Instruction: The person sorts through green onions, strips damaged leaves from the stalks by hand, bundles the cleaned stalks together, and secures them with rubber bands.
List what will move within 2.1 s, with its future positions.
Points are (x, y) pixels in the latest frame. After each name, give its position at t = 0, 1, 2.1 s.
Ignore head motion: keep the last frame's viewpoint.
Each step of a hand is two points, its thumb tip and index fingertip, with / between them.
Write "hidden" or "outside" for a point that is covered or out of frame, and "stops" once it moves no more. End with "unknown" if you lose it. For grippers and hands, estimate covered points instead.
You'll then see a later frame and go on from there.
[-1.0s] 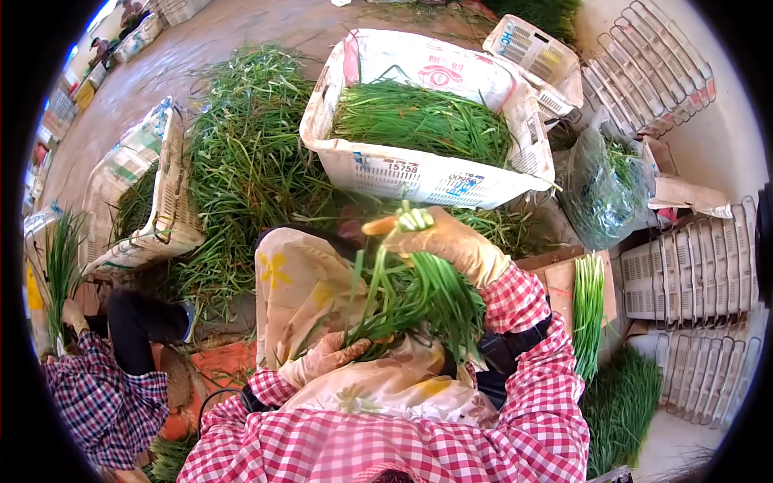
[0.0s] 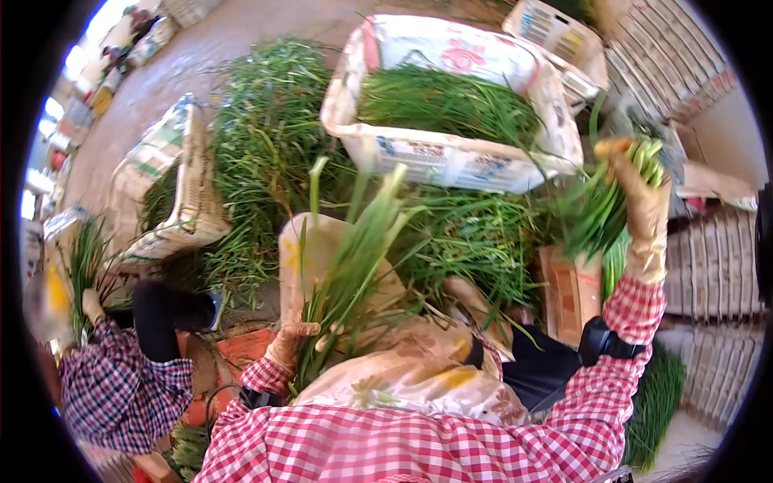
bunch of green onions: (610, 196) (546, 194) (536, 256)
loose bunch of green onions: (348, 272) (337, 294) (337, 294)
left hand: (315, 328)/(331, 301) (256, 324)/(250, 291) (342, 225)/(345, 215)
right hand: (614, 152)/(611, 146) (547, 150)/(542, 142) (511, 225)/(516, 219)

